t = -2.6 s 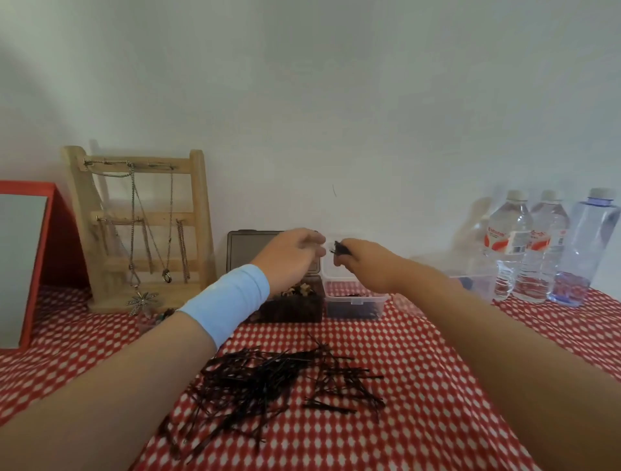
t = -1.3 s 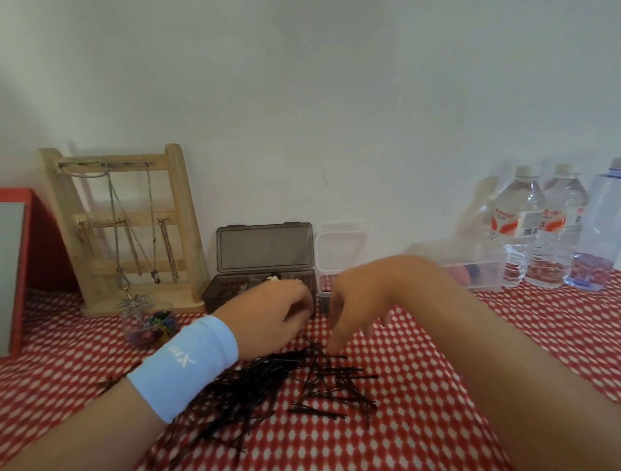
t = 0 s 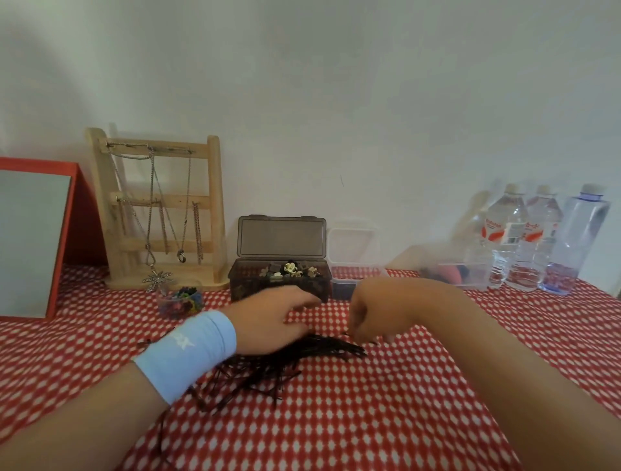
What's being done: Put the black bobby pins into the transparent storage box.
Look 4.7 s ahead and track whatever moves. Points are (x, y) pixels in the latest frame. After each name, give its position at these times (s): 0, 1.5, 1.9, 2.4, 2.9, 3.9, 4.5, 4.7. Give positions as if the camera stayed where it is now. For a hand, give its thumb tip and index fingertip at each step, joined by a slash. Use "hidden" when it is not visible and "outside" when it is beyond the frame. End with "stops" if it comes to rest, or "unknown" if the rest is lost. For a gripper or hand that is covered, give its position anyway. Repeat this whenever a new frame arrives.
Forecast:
pile of black bobby pins: (277, 359) (267, 369) (259, 370) (257, 368) (278, 357) stops
bunch of black bobby pins: hidden hidden hidden (311, 332) (321, 299) (351, 283) (351, 258) (349, 245)
left hand: (310, 321)/(325, 299) (308, 368)/(305, 316) (307, 362)/(300, 306) (299, 325)/(295, 305) (295, 307)/(298, 324) (330, 273)/(336, 275) (338, 253)/(327, 252) (334, 223)/(346, 209)
right hand: (352, 337)/(353, 338) (306, 364)/(299, 331) (302, 351)/(290, 314) (314, 332)/(302, 325) (329, 308)/(319, 312) (335, 288)/(334, 294) (334, 261)/(336, 270) (331, 248)/(332, 256)

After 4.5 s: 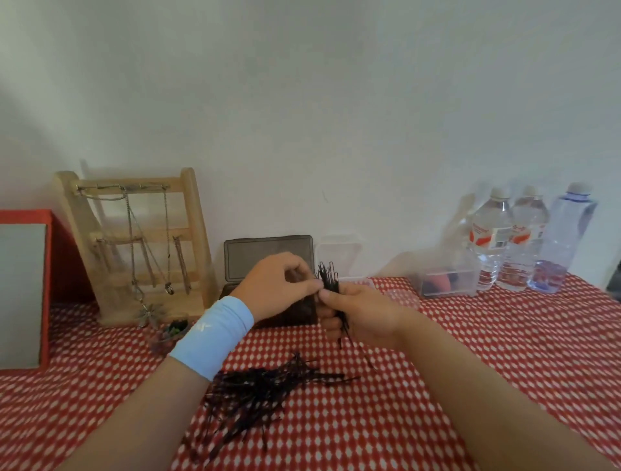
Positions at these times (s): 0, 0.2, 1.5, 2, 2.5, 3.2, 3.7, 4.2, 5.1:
bunch of black bobby pins: (333, 291) (330, 278) (324, 276) (345, 234) (351, 234) (343, 255) (351, 292) (351, 292) hidden
left hand: (321, 284)/(310, 284) (315, 252)/(326, 237) (315, 262)/(329, 243) (344, 274)/(350, 284) (329, 255)/(332, 270) (348, 300)/(354, 302) (334, 275)/(340, 270) (346, 309)/(350, 288) (241, 364)/(250, 362)
right hand: (317, 292)/(319, 304) (314, 278)/(315, 288) (307, 278)/(301, 278) (336, 228)/(334, 227) (342, 230)/(338, 226) (340, 260)/(332, 264) (354, 270)/(342, 269) (362, 289)/(352, 285) (267, 368)/(261, 364)

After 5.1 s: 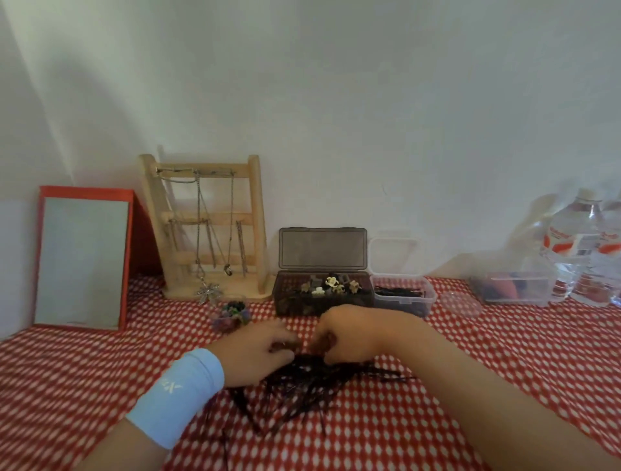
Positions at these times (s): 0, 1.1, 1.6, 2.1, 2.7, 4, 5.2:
pile of black bobby pins: (306, 377) (282, 415) (332, 392) (355, 380) (340, 391) (382, 362) (382, 356)
left hand: (298, 350)/(305, 349) (210, 419)/(210, 387) (265, 421)/(263, 383) (306, 368)/(316, 358) (288, 388)/(288, 361) (375, 398)/(365, 317) (375, 336)/(375, 321)
right hand: (322, 358)/(314, 352) (215, 423)/(229, 365) (301, 375)/(291, 351) (336, 379)/(325, 360) (288, 392)/(293, 356) (401, 366)/(406, 331) (391, 336)/(383, 330)

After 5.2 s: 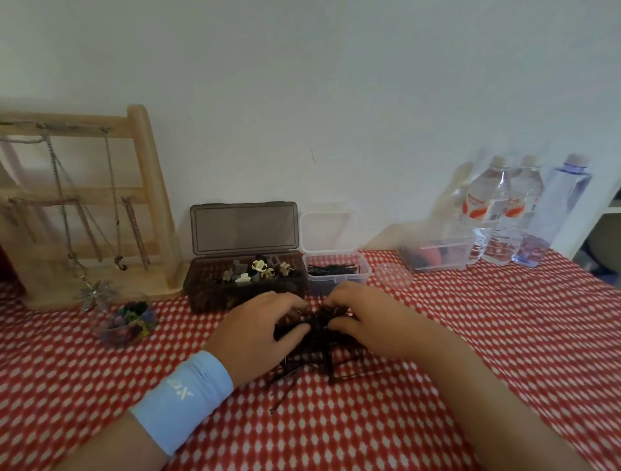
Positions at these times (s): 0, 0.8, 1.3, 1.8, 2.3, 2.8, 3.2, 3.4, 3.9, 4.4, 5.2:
bunch of black bobby pins: hidden (306, 292) (315, 289) (322, 272) (319, 266) (320, 236) (309, 231) (314, 236) (332, 203) (345, 195) (335, 225)
left hand: (309, 325)/(309, 305) (295, 311)/(295, 300) (278, 291)/(280, 284) (333, 257)/(339, 249) (315, 240)/(322, 232) (303, 225)/(313, 212) (298, 217)/(316, 201) (304, 221)/(321, 205) (340, 233)/(335, 247) (325, 233)/(334, 236) (290, 228)/(295, 214)
right hand: (327, 320)/(319, 314) (303, 293)/(289, 300) (300, 286)/(300, 307) (311, 283)/(314, 289) (310, 276)/(306, 279) (309, 240)/(306, 242) (293, 237)/(290, 237) (300, 238)/(298, 238) (320, 196)/(315, 194) (335, 191)/(333, 186) (335, 233)/(323, 235)

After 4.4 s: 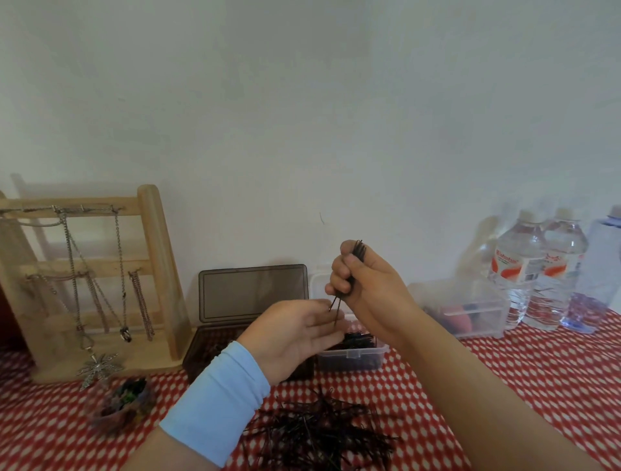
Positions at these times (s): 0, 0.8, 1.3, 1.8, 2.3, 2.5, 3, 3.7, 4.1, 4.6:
pile of black bobby pins: (318, 432) (318, 432) (318, 432) (318, 432) (334, 431) (330, 436) (325, 441) (309, 446) (299, 448) outside
bunch of black bobby pins: (351, 267) (345, 293) (347, 339) hidden hidden hidden hidden hidden hidden hidden
bunch of black bobby pins: hidden hidden hidden hidden hidden hidden hidden (337, 425) (329, 421) (356, 380)
left hand: (331, 307)/(343, 308) (296, 298)/(303, 280) (335, 345)/(338, 312) (329, 361)/(337, 359) (339, 444)/(352, 389) outside/(353, 388) outside/(327, 381) (323, 455)/(326, 419) (319, 455)/(309, 406) (308, 436)/(308, 412)
right hand: (342, 259)/(339, 256) (346, 299)/(333, 303) (358, 323)/(338, 324) (337, 355)/(331, 358) outside/(357, 411) (360, 445)/(335, 408) (353, 456)/(343, 412) (331, 440)/(322, 407) (333, 432)/(312, 407) (354, 386)/(338, 387)

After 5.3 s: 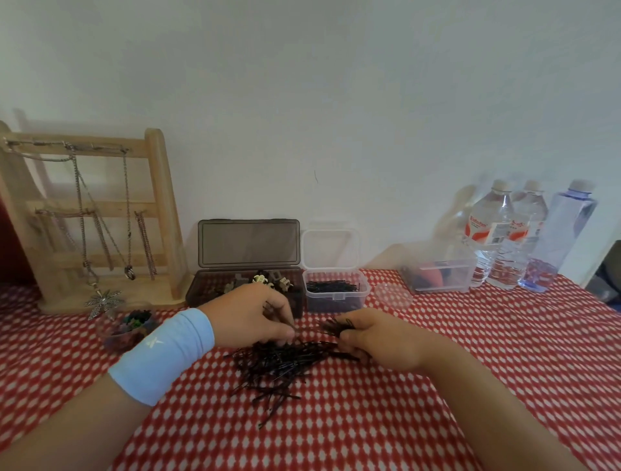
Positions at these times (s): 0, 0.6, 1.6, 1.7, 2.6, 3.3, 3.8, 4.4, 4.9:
pile of black bobby pins: (281, 364) (281, 364) (281, 364) (281, 364) (281, 364) (281, 364) (281, 364) (281, 364) (305, 361)
bunch of black bobby pins: (338, 328) (331, 311) (344, 303) (342, 314) (367, 282) (351, 285) (334, 252) (333, 284) hidden
left hand: (299, 330)/(297, 333) (315, 302)/(316, 292) (313, 294)/(331, 279) (318, 300)/(338, 301) (330, 312)/(351, 326) (313, 303)/(326, 313) (304, 240)/(319, 225) (326, 297)/(331, 272) (326, 379)/(327, 322)
right hand: (340, 335)/(334, 350) (328, 316)/(309, 317) (330, 306)/(329, 310) (326, 314)/(324, 321) (358, 273)/(356, 272) (341, 280)/(329, 283) (330, 256)/(325, 266) (347, 278)/(328, 272) (380, 340)/(354, 338)

